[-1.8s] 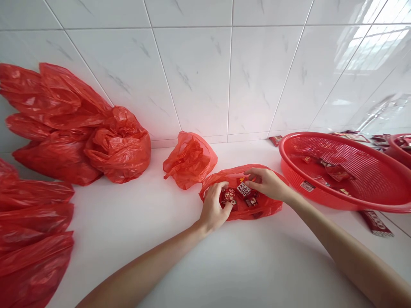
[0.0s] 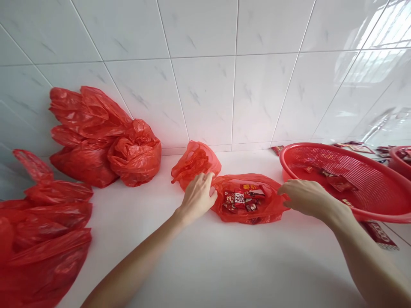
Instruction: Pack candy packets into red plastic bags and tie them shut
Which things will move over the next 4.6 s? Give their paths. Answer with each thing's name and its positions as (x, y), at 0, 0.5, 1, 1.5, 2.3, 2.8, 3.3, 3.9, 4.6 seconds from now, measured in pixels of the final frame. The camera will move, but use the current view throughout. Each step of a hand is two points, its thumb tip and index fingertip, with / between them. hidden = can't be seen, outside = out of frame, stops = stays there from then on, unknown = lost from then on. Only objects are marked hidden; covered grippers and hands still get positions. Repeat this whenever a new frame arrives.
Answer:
red plastic bag with candy: (248, 198) (245, 192) (250, 192) (251, 192) (246, 190) (239, 186) (243, 183) (249, 200) (242, 189)
red and white candy packets: (241, 199) (243, 198) (250, 194) (249, 193) (247, 194) (245, 189) (245, 194) (245, 200) hidden
left hand: (212, 188)/(214, 178) (206, 168)/(208, 160) (213, 149)/(216, 147) (209, 148)/(212, 148) (202, 146)/(204, 143) (198, 144)/(198, 140) (191, 138)/(189, 136) (206, 146)/(207, 141) (189, 140)/(190, 134)
right hand: (291, 199)/(291, 206) (281, 174)/(275, 175) (286, 164)/(285, 160) (288, 162)/(285, 163) (283, 166)/(281, 167) (286, 164)/(283, 151) (305, 147)/(305, 145) (298, 159)/(293, 151) (301, 166)/(300, 174)

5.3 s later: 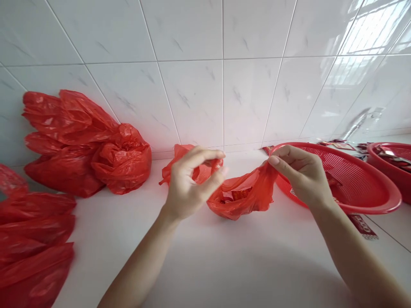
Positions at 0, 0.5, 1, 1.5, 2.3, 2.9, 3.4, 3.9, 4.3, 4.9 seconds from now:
red plastic bag with candy: (243, 194) (256, 206) (228, 194) (210, 192) (219, 204) (235, 198) (237, 193) (233, 189) (236, 186) (233, 194)
left hand: (226, 169)/(228, 161) (282, 176)/(258, 189) (240, 151)/(215, 170) (218, 149)/(199, 168) (247, 164)/(222, 180) (204, 180)/(221, 158) (204, 191)/(210, 181) (199, 182)/(184, 191) (198, 169)/(200, 169) (206, 154)/(201, 150)
right hand: (268, 157)/(271, 167) (268, 170)/(268, 167) (247, 204)/(248, 188) (235, 200)/(236, 199) (225, 198)/(217, 172) (257, 154)/(244, 165) (261, 153)/(256, 160) (262, 153)/(260, 158) (263, 153)/(263, 157) (250, 168)/(263, 178)

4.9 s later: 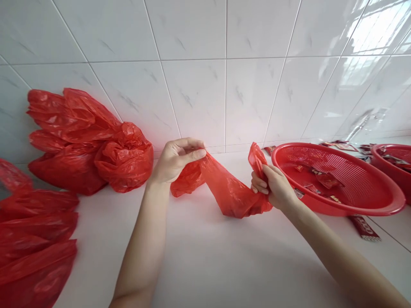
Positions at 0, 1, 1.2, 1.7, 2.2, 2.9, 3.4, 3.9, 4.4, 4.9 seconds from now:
red plastic bag with candy: (236, 193) (240, 204) (242, 202) (247, 207) (247, 204) (241, 200) (241, 200) (240, 201) (238, 198) (234, 187)
left hand: (210, 153)/(205, 149) (247, 164)/(243, 171) (240, 168)/(238, 170) (248, 187)/(257, 175) (244, 181)/(249, 171) (233, 178)/(240, 175) (232, 182)/(240, 179) (238, 182)/(244, 175) (226, 169)/(227, 166) (218, 159)/(216, 157)
right hand: (253, 167)/(266, 178) (239, 178)/(250, 195) (242, 169)/(247, 192) (247, 167)/(248, 182) (249, 163)/(253, 185) (249, 186)/(242, 163) (247, 186)/(242, 191) (244, 178)/(240, 179) (259, 205)/(257, 210) (262, 186)/(265, 190)

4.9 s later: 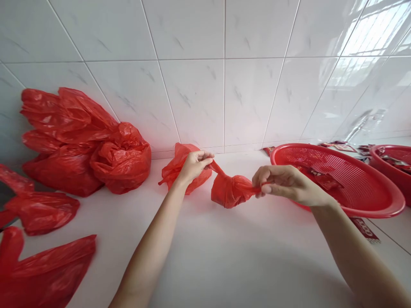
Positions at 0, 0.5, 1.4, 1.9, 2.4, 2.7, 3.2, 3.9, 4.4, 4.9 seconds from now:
red plastic bag with candy: (232, 189) (252, 209) (139, 222) (87, 228) hidden hidden hidden hidden hidden hidden
empty red plastic bag: (180, 167) (180, 167) (180, 167) (180, 167) (187, 173) (192, 177) (235, 157) (247, 165) (232, 160) (244, 173)
left hand: (216, 159)/(215, 158) (259, 195)/(256, 162) unknown
right hand: (261, 188)/(263, 192) (258, 163)/(259, 173) (276, 161)/(272, 161) (278, 160)/(274, 160) (245, 192)/(236, 184) (224, 218)/(212, 188) (226, 193)/(240, 150) (262, 154)/(257, 167) (280, 146)/(284, 152) (260, 156)/(263, 164)

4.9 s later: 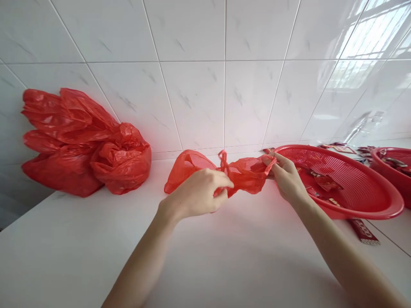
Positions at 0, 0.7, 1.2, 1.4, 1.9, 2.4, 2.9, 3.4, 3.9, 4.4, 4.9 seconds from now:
empty red plastic bag: (245, 175) (246, 182) (252, 211) (250, 222) (242, 219) (239, 202) (239, 206) (243, 205) (240, 207) stops
left hand: (226, 188)/(237, 195) (227, 188)/(238, 194) (230, 211)/(240, 203) (229, 220)/(232, 217) (214, 226)/(219, 215) (222, 201)/(224, 207) (207, 218)/(214, 210) (227, 202)/(226, 211) (208, 218)/(221, 206) (215, 221)/(224, 210) (225, 218)/(232, 207)
right hand: (260, 157)/(264, 165) (265, 155)/(269, 166) (265, 183)/(259, 161) (252, 204)/(243, 210) (259, 222)/(259, 223) (257, 202)/(248, 209) (265, 211)/(259, 207) (259, 198)/(252, 206) (263, 213)/(255, 201) (264, 211)/(253, 201) (259, 217)/(249, 202)

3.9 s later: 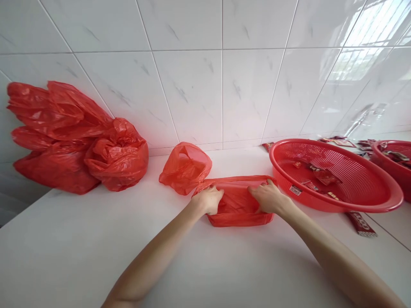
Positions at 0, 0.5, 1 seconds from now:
left hand: (205, 213)/(219, 201) (213, 216)/(222, 206) (223, 214)/(230, 203)

